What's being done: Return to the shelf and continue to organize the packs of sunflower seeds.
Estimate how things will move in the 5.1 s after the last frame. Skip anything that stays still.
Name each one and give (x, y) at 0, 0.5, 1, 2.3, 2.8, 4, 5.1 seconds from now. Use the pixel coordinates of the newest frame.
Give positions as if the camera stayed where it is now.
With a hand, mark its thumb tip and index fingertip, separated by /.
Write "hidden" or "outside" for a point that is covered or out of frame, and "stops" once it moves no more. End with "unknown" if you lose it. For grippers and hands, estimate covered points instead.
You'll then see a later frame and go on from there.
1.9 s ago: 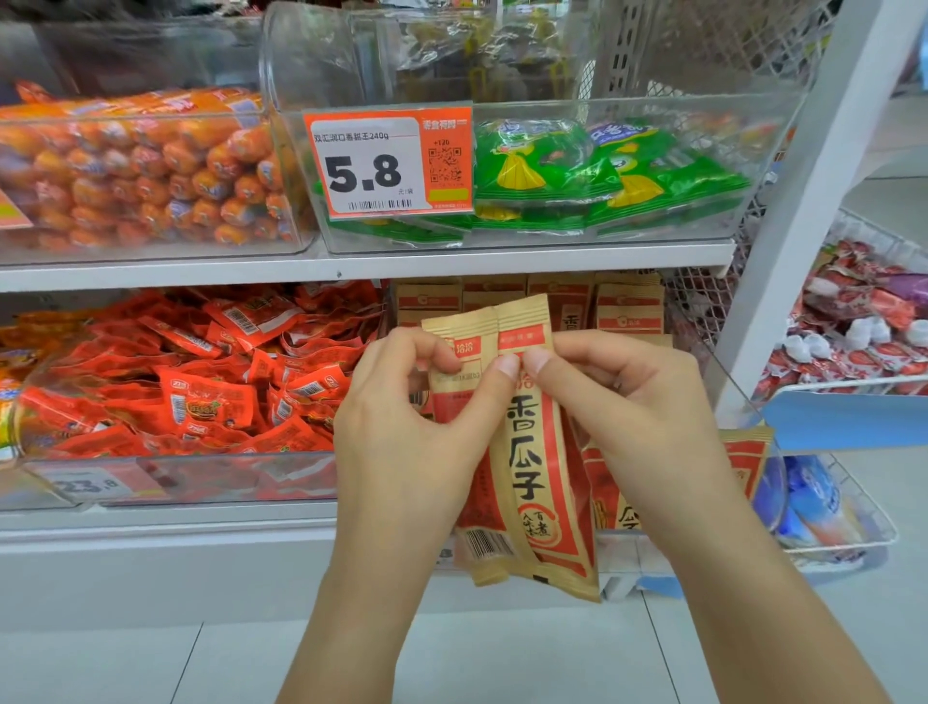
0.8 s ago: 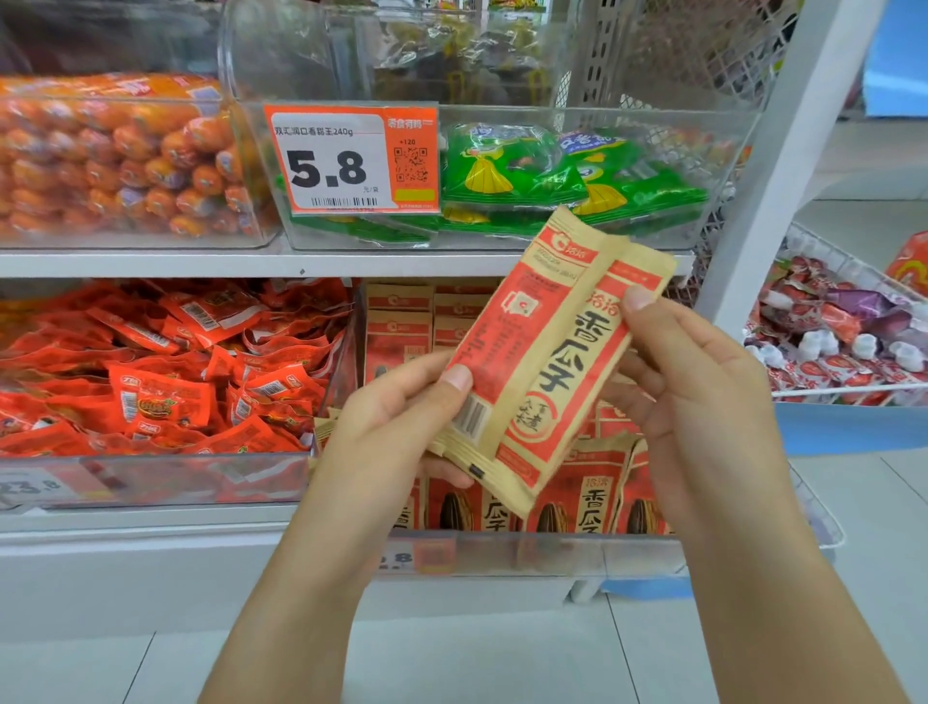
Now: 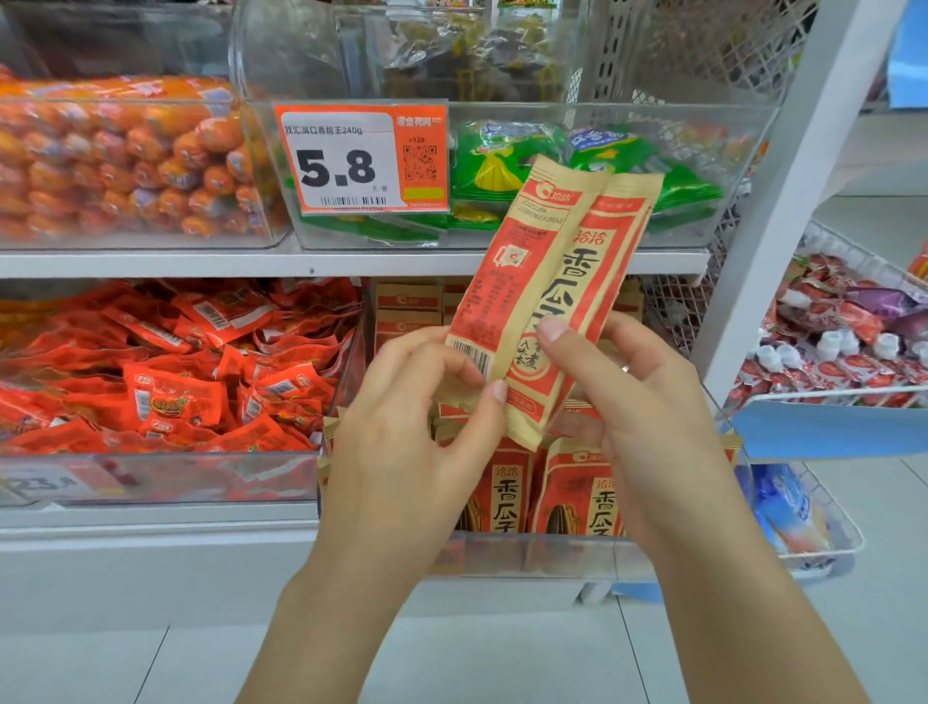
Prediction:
red and tan sunflower seed pack: (551, 298) (568, 303) (558, 299) (576, 314) (504, 416) (546, 343) (487, 309)
left hand: (499, 381)/(483, 382) (488, 388)/(490, 404) (484, 391)/(492, 407) (517, 414)/(537, 430) (458, 315)/(469, 328) (574, 430)/(552, 364) (372, 425)/(366, 386)
right hand: (542, 324)/(532, 308) (535, 332)/(543, 313) (538, 326)/(530, 307) (566, 306)/(584, 276) (479, 404)/(490, 323) (528, 350)/(589, 282) (524, 316)/(504, 323)

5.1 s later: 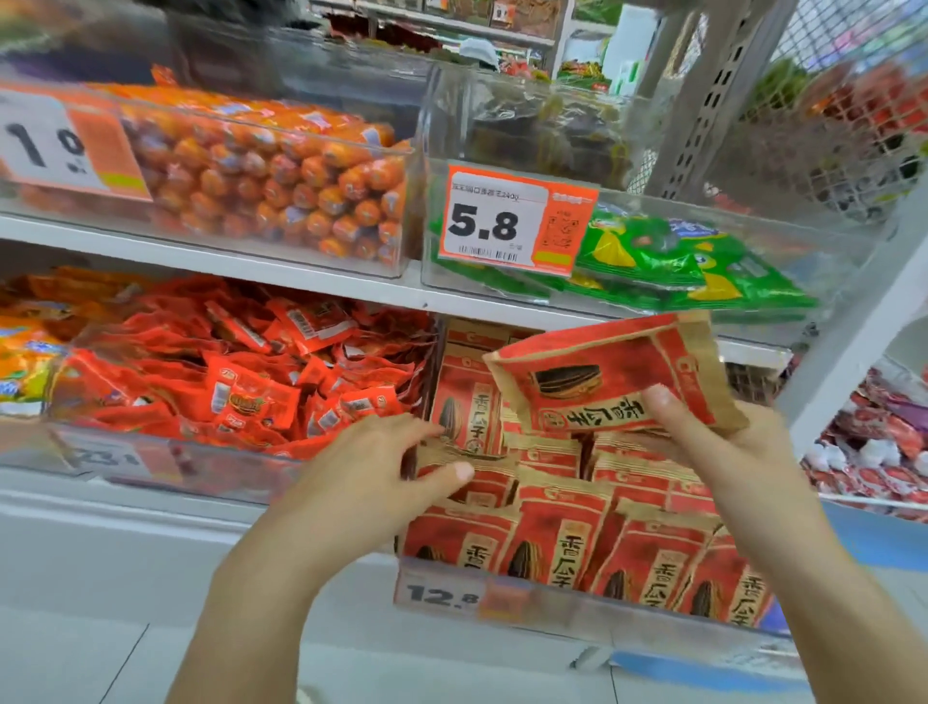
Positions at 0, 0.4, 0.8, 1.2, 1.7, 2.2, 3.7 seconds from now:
red and tan sunflower seed pack: (612, 377) (508, 387) (473, 407) (468, 406) (472, 388) stops
red and tan sunflower seed pack: hidden hidden hidden (465, 466) (465, 466) (463, 444) (629, 455)
left hand: (472, 463)/(453, 421) (463, 472)/(456, 446) (461, 468)/(456, 450) (465, 468)/(458, 446) (459, 458)/(443, 399) (461, 453)/(437, 392) (598, 447)/(566, 411)
right hand: (651, 391)/(627, 393) (531, 388)/(517, 398) (483, 397)/(486, 414) (478, 390)/(496, 361) (483, 426)/(487, 409) (466, 431)/(474, 438) (678, 422)/(636, 423)

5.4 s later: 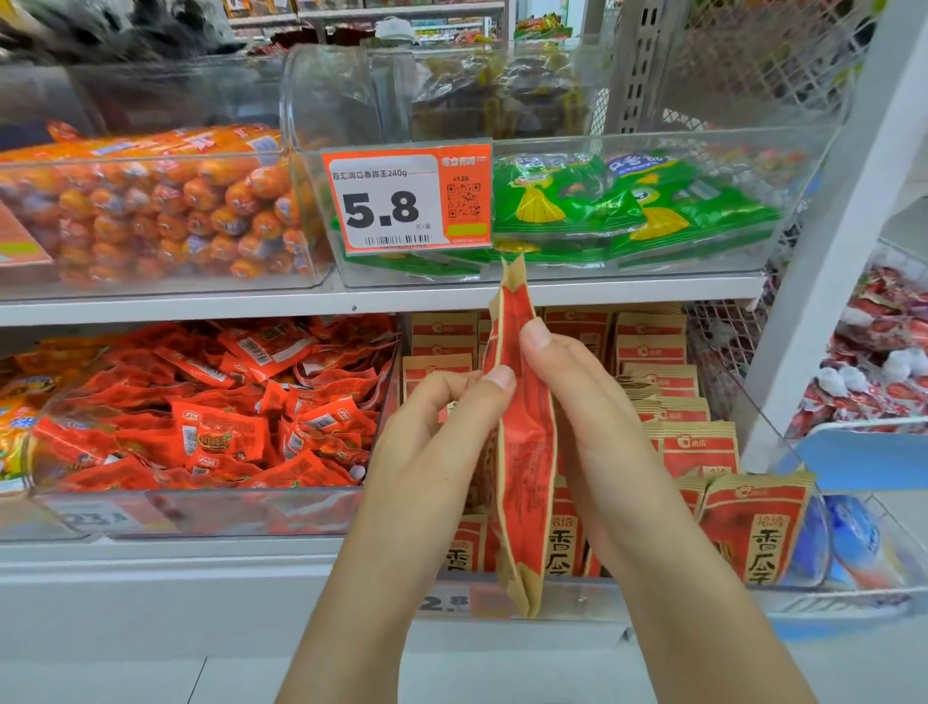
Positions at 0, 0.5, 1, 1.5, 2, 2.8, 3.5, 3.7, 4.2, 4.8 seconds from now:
red and tan sunflower seed pack: hidden (520, 437) (449, 366) (519, 298) (500, 313) (474, 431) (475, 468) (476, 467) (485, 466) (627, 384)

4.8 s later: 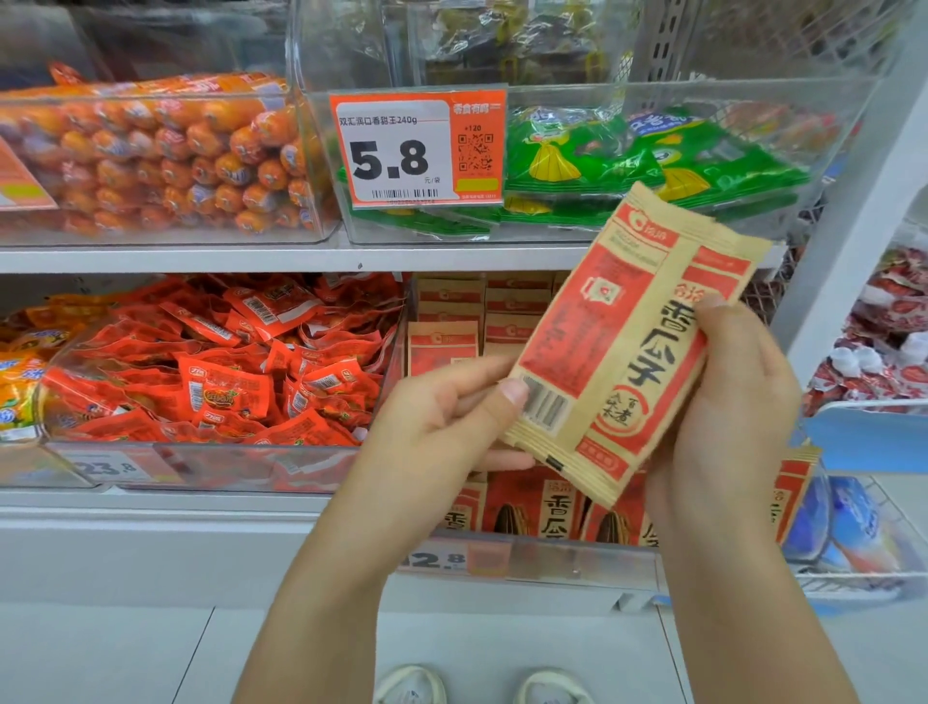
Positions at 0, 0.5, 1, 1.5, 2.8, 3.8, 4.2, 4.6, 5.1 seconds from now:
red and tan sunflower seed pack: (635, 343) (621, 295) (620, 294) (607, 297) (614, 302) (501, 378) (492, 375) (525, 336) (504, 344)
left hand: (518, 387)/(554, 358) (554, 383)/(512, 330) (538, 379)/(537, 375) (504, 374)/(520, 366) (517, 373)/(542, 395) (430, 283)/(446, 284) (422, 287)/(438, 293) (516, 304)/(544, 314) (456, 329)/(506, 335)
right hand: (691, 297)/(673, 308) (615, 307)/(620, 276) (602, 308)/(604, 287) (574, 315)/(572, 294) (596, 317)/(603, 279) (510, 401)/(495, 325) (530, 378)/(483, 319) (507, 380)/(546, 277) (541, 383)/(516, 339)

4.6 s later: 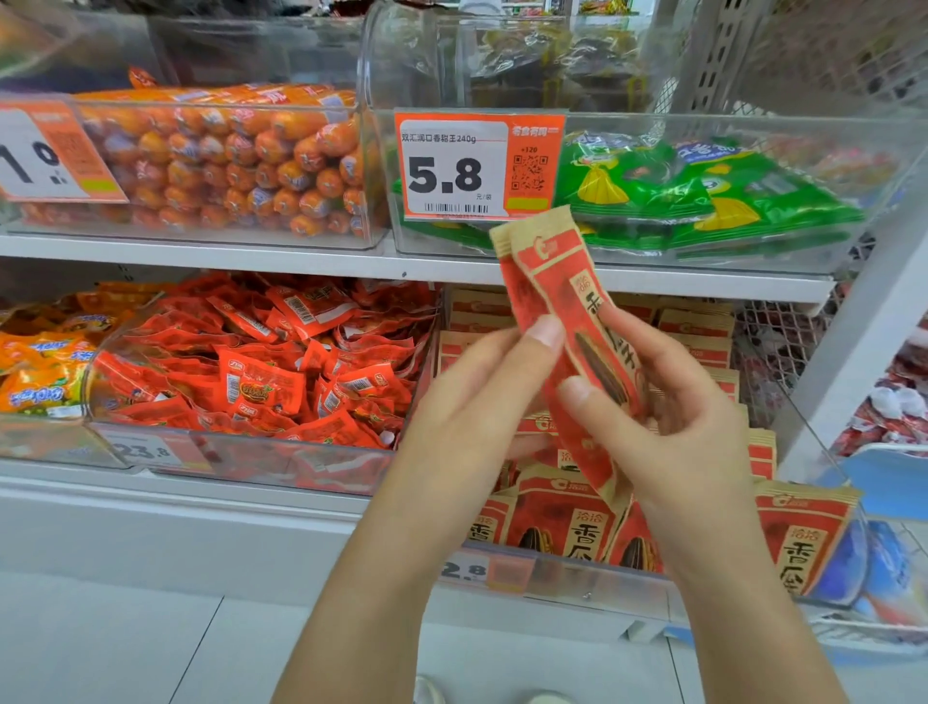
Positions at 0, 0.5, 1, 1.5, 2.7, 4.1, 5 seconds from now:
red and tan sunflower seed pack: (577, 356) (548, 362) (577, 347) (499, 309) (470, 400) (475, 375) (475, 375)
red and tan sunflower seed pack: hidden hidden hidden hidden (475, 462) (454, 428) (451, 409)
left hand: (569, 324)/(592, 335) (501, 343)/(550, 353) (571, 399)/(553, 368) (462, 358)/(461, 324) (449, 414)/(445, 411) (417, 396)/(397, 389) (428, 413)/(413, 401)
right hand: (554, 397)/(595, 299) (585, 402)/(558, 357) (589, 392)/(583, 353) (482, 332)/(478, 299) (472, 401)/(486, 392) (452, 422)/(481, 397) (446, 405)/(482, 381)

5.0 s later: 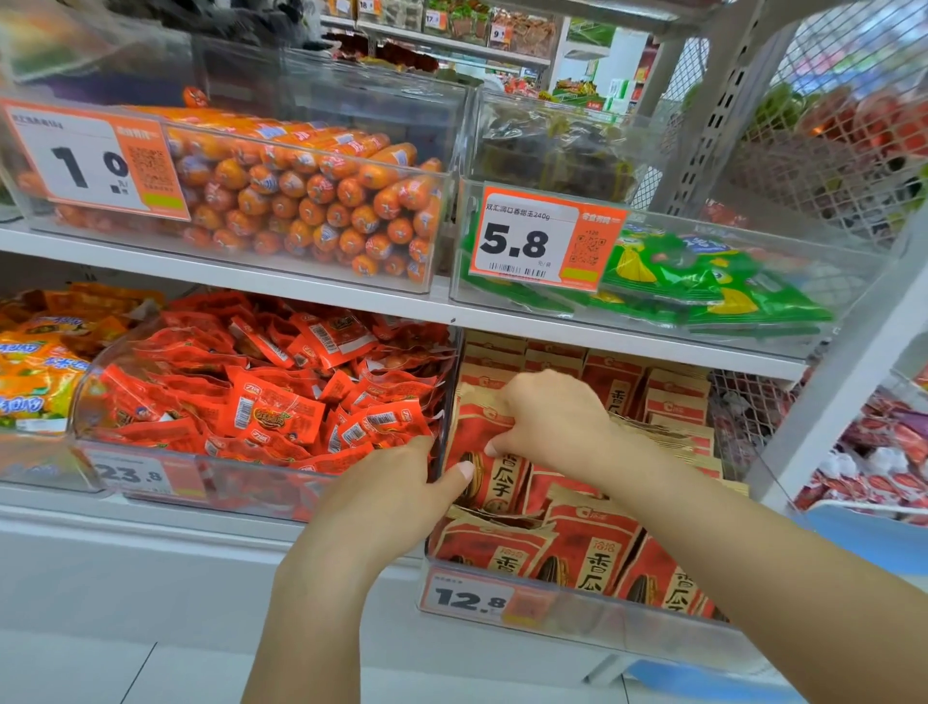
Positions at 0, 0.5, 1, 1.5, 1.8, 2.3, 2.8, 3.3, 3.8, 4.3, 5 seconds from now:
red and tan sunflower seed pack: (486, 450) (634, 329) (675, 498) (681, 477) (703, 498) (694, 518) (715, 507) (659, 421) (677, 413) (689, 407) (727, 470)
left hand: (470, 453)/(442, 439) (491, 387)/(474, 344) (655, 491)/(617, 448) (651, 442)/(637, 440) (661, 429)/(662, 462) (662, 447)/(654, 472) (689, 531)/(665, 506) (643, 481)/(605, 414) (682, 519)/(612, 474) (665, 487)/(642, 492) (682, 562)/(630, 522)
right hand: (474, 445)/(518, 426) (632, 290)/(715, 239) (708, 411)/(708, 367) (706, 424)/(667, 435) (751, 442)/(682, 446) (706, 445)/(681, 439) (733, 424)/(723, 431) (698, 451)/(661, 414) (709, 454)/(669, 423) (696, 435)/(662, 402) (746, 419)/(700, 383)

